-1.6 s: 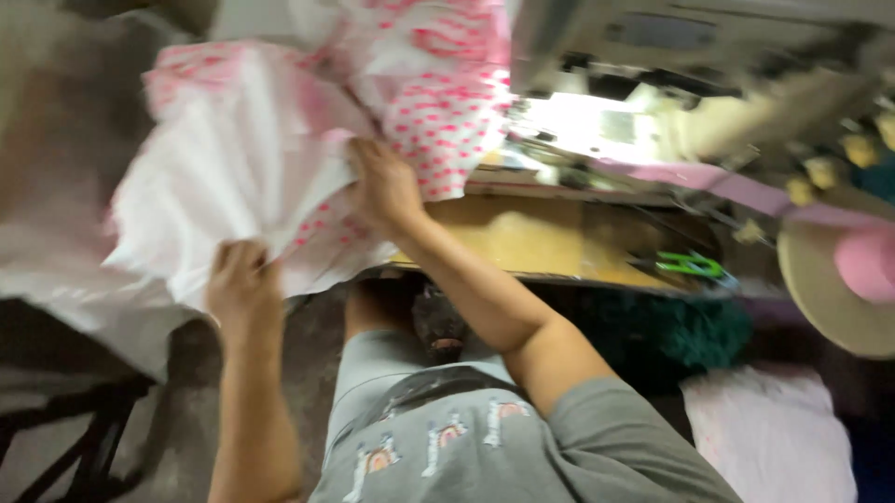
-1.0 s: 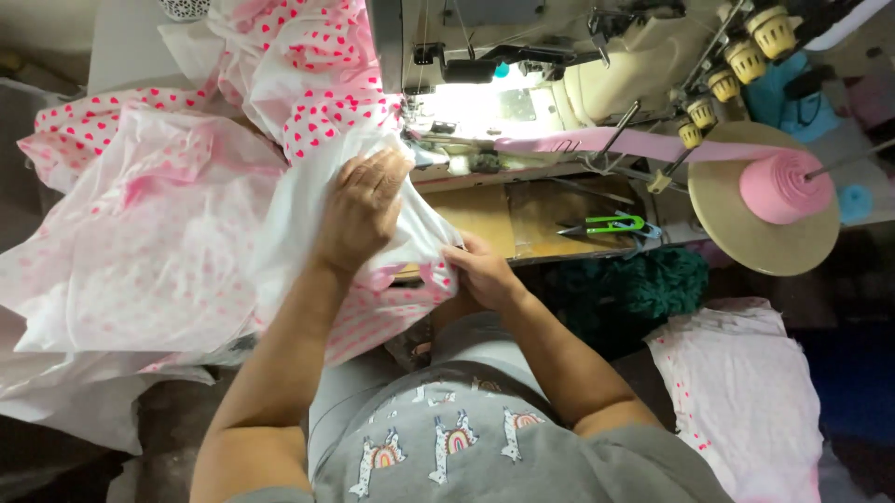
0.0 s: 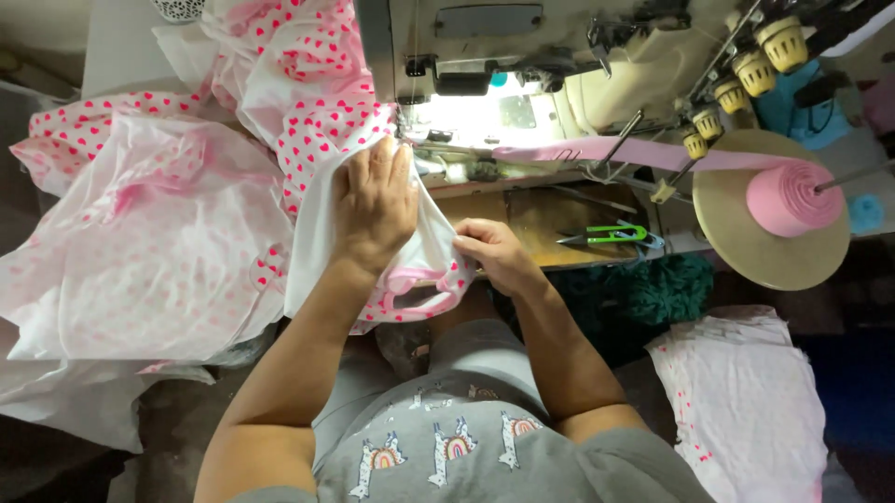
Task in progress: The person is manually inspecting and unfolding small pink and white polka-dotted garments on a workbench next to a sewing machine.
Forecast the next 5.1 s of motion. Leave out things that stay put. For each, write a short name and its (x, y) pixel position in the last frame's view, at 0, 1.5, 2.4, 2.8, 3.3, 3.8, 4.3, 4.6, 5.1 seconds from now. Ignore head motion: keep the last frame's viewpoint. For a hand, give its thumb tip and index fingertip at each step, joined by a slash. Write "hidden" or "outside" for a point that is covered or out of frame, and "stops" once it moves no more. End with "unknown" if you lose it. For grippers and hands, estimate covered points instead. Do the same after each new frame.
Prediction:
white garment with pink hearts: (371, 238) (376, 220) (358, 200) (349, 182) (343, 138) (256, 171) (286, 141) (294, 135) (278, 150)
left hand: (410, 175)/(405, 144) (385, 178)/(377, 143) (355, 250)/(346, 198) (313, 176)/(313, 118) (318, 86)/(282, 42) (172, 103)/(164, 94) (328, 147)/(328, 141) (330, 128)/(327, 125) (301, 146)/(294, 129)
right hand: (450, 234)/(445, 236) (436, 248)/(436, 259) (431, 226)/(432, 187) (429, 181)/(420, 162) (424, 195)/(404, 170) (337, 130)/(319, 93) (336, 89)/(333, 95) (334, 94)/(330, 93) (327, 137)/(318, 107)

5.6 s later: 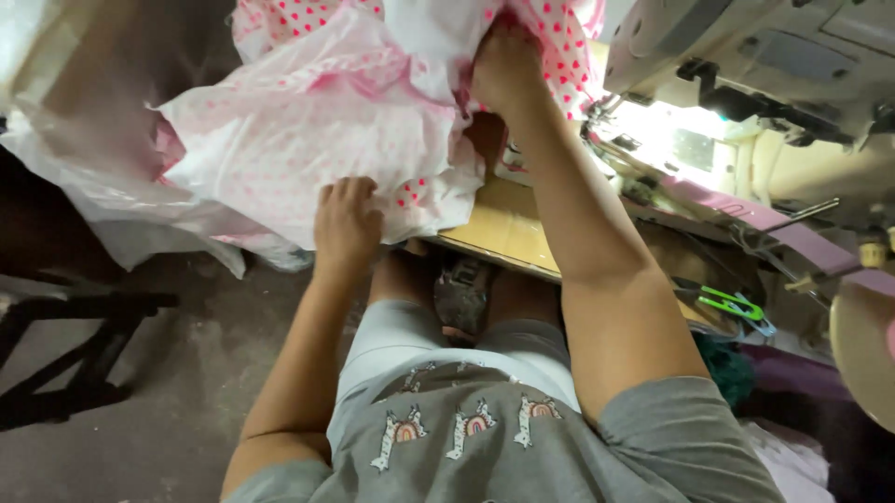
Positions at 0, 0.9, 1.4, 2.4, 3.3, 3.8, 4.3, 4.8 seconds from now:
white garment with pink hearts: (468, 42) (528, 45) stops
white garment with pink hearts: (315, 154) (317, 150) (323, 154) (387, 174) (507, 191) (532, 185) (552, 168) (542, 164)
left hand: (366, 211)/(370, 191) (335, 217)/(336, 221) (342, 225)/(342, 210) (478, 104)/(488, 84) (589, 159)/(592, 129) (506, 152)/(499, 119) (524, 146)/(548, 108) (494, 241)/(536, 226)
right hand: (466, 66)/(484, 34) (388, 210)/(390, 177) (407, 169)/(407, 154) (500, 220)/(501, 213) (579, 247)/(573, 250) (559, 262)/(557, 269) (574, 230)/(566, 230) (569, 254)/(580, 228)

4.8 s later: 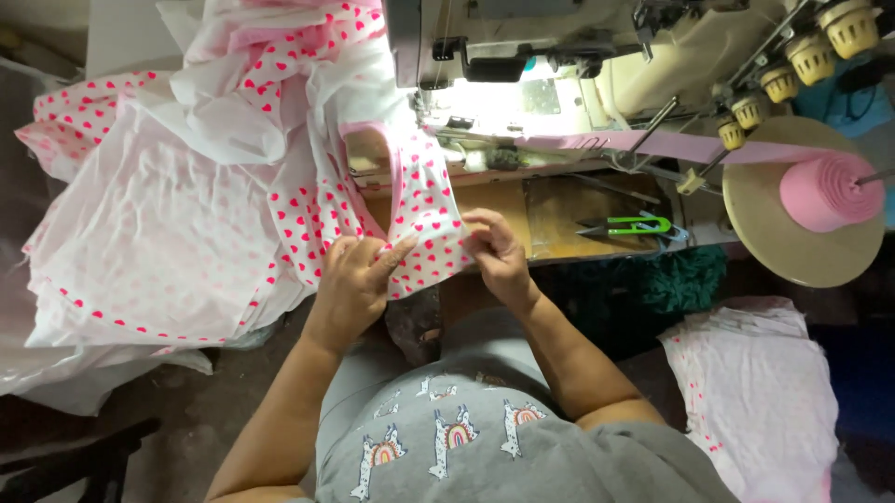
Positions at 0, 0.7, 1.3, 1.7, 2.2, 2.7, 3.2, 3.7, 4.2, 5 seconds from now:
white garment with pink hearts: (371, 189) (315, 121) (274, 111) (283, 111) (283, 111) (283, 111) (283, 111) hidden hidden hidden
white garment with pink hearts: (154, 238) (154, 238) (154, 238) (159, 260) (390, 257) (404, 232) (386, 209) (376, 187) (374, 170) (315, 98)
left hand: (383, 268)/(412, 239) (320, 111)/(337, 76) (249, 257)/(255, 251) (168, 352)/(147, 362) (405, 185)/(413, 152) (405, 178)/(407, 160) (336, 154)/(322, 123) (343, 134)/(322, 93) (358, 220)/(390, 195) (242, 277)/(240, 263)
right hand: (466, 246)/(463, 217) (414, 179)/(414, 147) (311, 131)/(298, 119) (272, 204)/(246, 179) (456, 254)/(448, 236) (462, 236)/(458, 230) (462, 250)/(460, 255) (452, 221)/(445, 222) (453, 212)/(446, 179) (330, 150)/(331, 156)

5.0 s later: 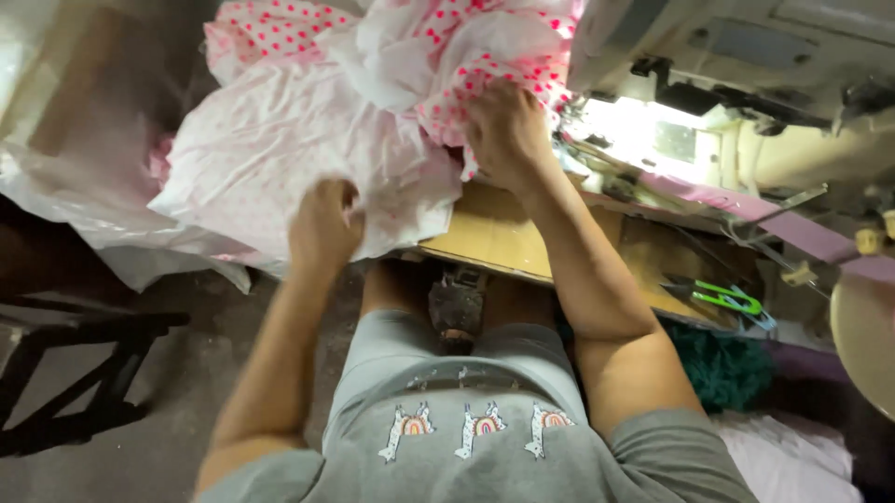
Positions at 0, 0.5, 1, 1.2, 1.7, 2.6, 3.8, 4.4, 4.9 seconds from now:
white garment with pink hearts: (294, 161) (281, 163) (465, 229) (499, 217) (510, 204) (493, 158) (471, 86) stops
white garment with pink hearts: hidden hidden (279, 164) (279, 164) (279, 164) (279, 164) (279, 164) (276, 164) (463, 221)
left hand: (351, 204)/(353, 192) (311, 247)/(312, 241) (525, 184)/(549, 156) (547, 176)/(558, 142) (490, 198)/(505, 183) (489, 212)/(517, 178) (331, 250)/(325, 237) (294, 250)/(287, 253) (524, 174)/(547, 150)
right hand: (473, 119)/(470, 125) (391, 166)/(388, 141) (538, 249)/(534, 234) (568, 251)/(563, 254) (562, 241)/(562, 245) (554, 226)/(569, 193) (400, 174)/(389, 163) (367, 196)/(360, 166) (531, 241)/(530, 232)

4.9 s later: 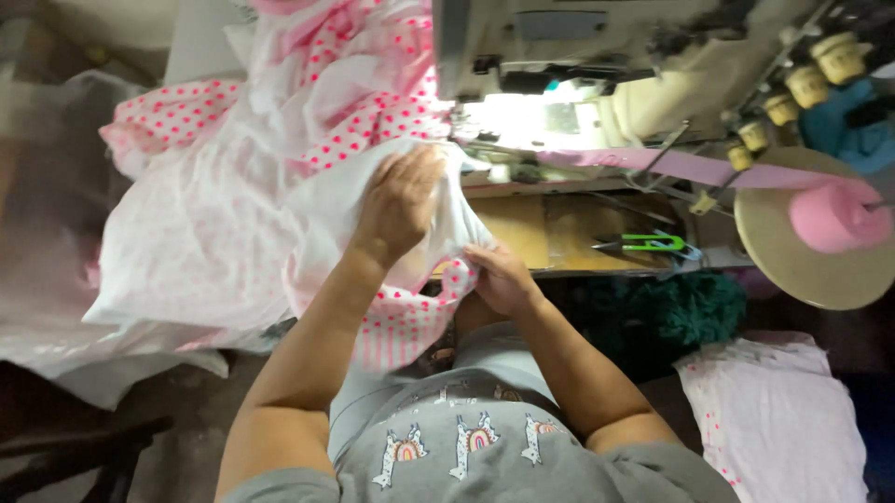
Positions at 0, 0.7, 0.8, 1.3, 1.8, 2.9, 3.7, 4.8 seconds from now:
white garment with pink hearts: (392, 245) (418, 225) (424, 218) (402, 179) (407, 181) (373, 117) stops
white garment with pink hearts: (189, 245) (189, 245) (189, 245) (189, 245) (189, 245) (198, 239) (269, 234) (422, 216)
left hand: (431, 187)/(445, 160) (412, 211)/(416, 193) (398, 233)/(404, 215) (373, 99)/(357, 73) (417, 225)/(408, 197) (262, 291)/(264, 292) (247, 246)/(219, 248) (381, 198)/(362, 179)
right hand: (459, 245)/(456, 237) (486, 243)/(487, 247) (486, 247)/(488, 254) (473, 236)/(467, 242) (479, 222)/(476, 195) (296, 263)/(287, 237) (355, 242)/(343, 227) (491, 258)/(491, 262)

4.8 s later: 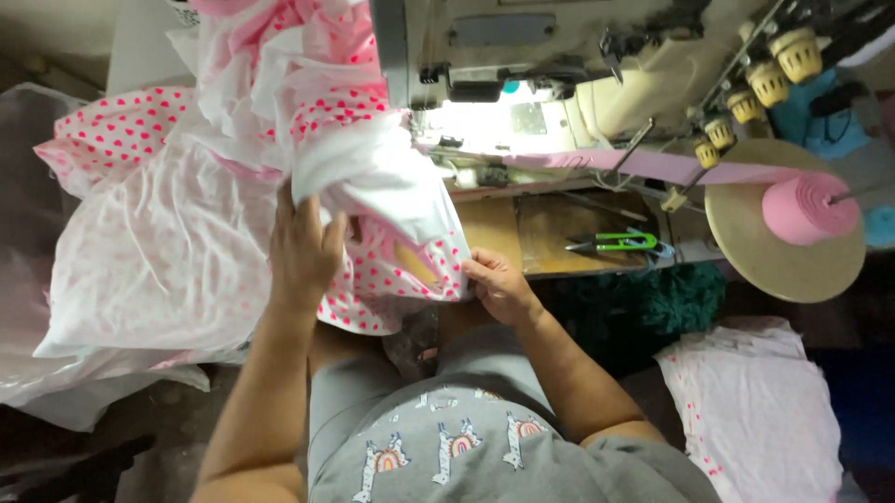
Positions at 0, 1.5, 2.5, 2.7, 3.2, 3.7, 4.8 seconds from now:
white garment with pink hearts: (385, 224) (322, 136) (264, 118) stops
white garment with pink hearts: (161, 265) (161, 265) (123, 266) (120, 270) (296, 283) (364, 247) (358, 193)
left hand: (339, 208)/(317, 188) (315, 122)/(255, 87) (245, 303)/(240, 304) (227, 325)/(226, 333) (318, 208)/(316, 178) (418, 171)/(398, 122) (377, 243)/(382, 204)
right hand: (461, 260)/(462, 265) (408, 206)/(395, 198) (263, 258)/(254, 248) (260, 253)/(248, 233) (407, 255)/(398, 232) (464, 230)/(461, 230) (439, 253)/(436, 220)

